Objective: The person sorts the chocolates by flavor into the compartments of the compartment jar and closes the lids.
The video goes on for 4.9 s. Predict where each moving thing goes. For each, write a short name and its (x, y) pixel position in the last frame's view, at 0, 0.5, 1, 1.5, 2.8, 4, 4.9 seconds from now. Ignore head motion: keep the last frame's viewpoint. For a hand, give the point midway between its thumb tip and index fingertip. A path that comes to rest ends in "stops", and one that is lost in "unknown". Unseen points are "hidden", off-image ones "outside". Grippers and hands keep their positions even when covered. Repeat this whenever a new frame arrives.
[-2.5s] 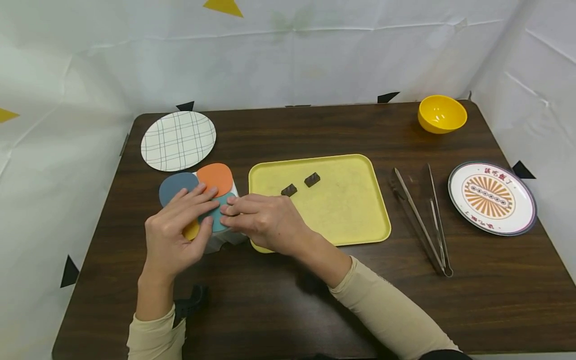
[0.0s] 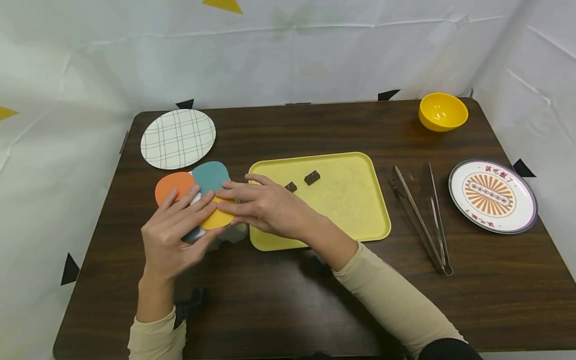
yellow jar lid: (217, 213) (214, 209) (209, 203) (208, 199) hidden (209, 201) (209, 200)
metal tongs: (428, 218) (428, 218) (428, 218) (428, 218) (424, 211) (419, 201) (350, 192)
left hand: (223, 213) (220, 209) (213, 203) (212, 202) unknown
right hand: (230, 214) (227, 207) (236, 195) (264, 201) (417, 187) (412, 181) (332, 181)

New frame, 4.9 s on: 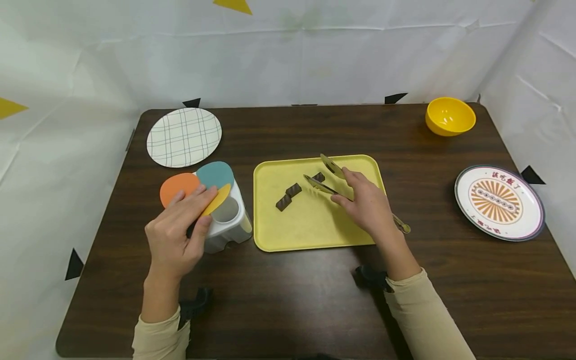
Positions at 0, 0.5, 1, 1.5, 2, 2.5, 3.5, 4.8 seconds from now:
metal tongs: (356, 195) (350, 193) (352, 193) (349, 186) (320, 192) (286, 207) (279, 213) (334, 197)
dark chocolate piece: (318, 179) (319, 178) (322, 177) (312, 170) (275, 178) (235, 203) hidden hidden
left hand: (219, 203) (219, 202) (218, 202) (214, 201) (210, 199) (207, 198) unknown
right hand: (338, 183) (331, 182) (331, 182) (329, 176) (301, 187) (266, 207) (260, 214) (315, 187)

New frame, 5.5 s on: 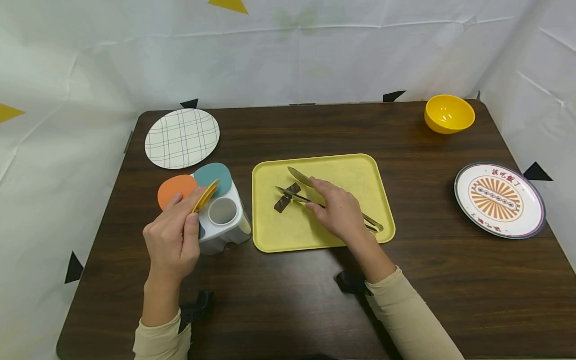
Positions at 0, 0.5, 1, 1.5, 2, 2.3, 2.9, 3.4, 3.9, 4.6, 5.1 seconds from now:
metal tongs: (328, 201) (327, 202) (330, 200) (328, 196) (306, 201) (293, 211) (280, 216) (279, 218) (282, 219) (316, 207) (321, 213)
dark chocolate piece: (292, 190) (293, 189) (296, 188) (290, 180) (260, 186) (240, 201) (229, 208) (227, 217) hidden hidden hidden
right hand: (309, 192) (308, 192) (311, 191) (308, 185) (287, 197) (271, 208) (260, 214) (259, 216) (263, 216) (297, 200) (302, 204)

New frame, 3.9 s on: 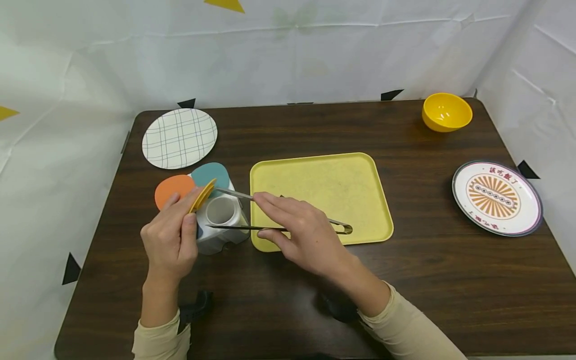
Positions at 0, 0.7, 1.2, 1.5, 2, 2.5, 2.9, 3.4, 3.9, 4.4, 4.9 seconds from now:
metal tongs: (280, 218) (314, 206) (319, 212) (318, 212) (320, 211) (322, 209) (320, 204) (310, 198) (288, 210) (279, 213) (277, 215)
dark chocolate piece: (280, 203) (280, 203) (280, 203) (280, 203) (281, 201) (282, 199) (277, 192) (260, 182) (230, 201) (223, 208) (227, 219)
right hand: (261, 216) (295, 200) (300, 203) (299, 204) (298, 204) (299, 203) (299, 197) (290, 194) (265, 208) (257, 214) (256, 215)

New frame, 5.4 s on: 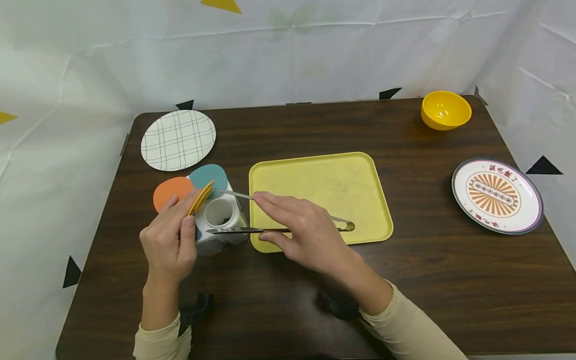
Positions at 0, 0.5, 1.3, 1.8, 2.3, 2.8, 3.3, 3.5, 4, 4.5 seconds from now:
yellow jar lid: (201, 198) (201, 198) (202, 199) (202, 199) (202, 200) (204, 200) (206, 202) (207, 204) stops
metal tongs: (280, 218) (310, 210) (392, 199) (419, 203) (423, 208) stops
right hand: (260, 216) (294, 205) (378, 182) (408, 183) (412, 184) (414, 183) (400, 169) (364, 173) (295, 193) (256, 203)

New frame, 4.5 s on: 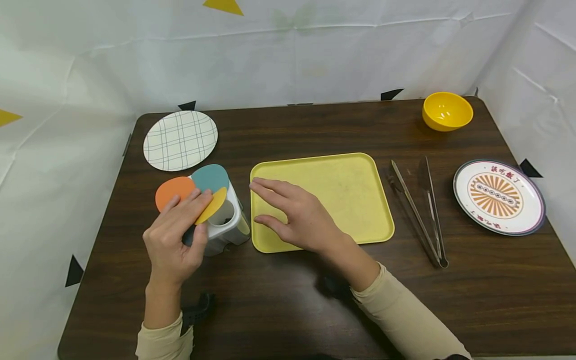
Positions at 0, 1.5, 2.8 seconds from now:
right hand: (257, 203) (232, 220) (233, 217)

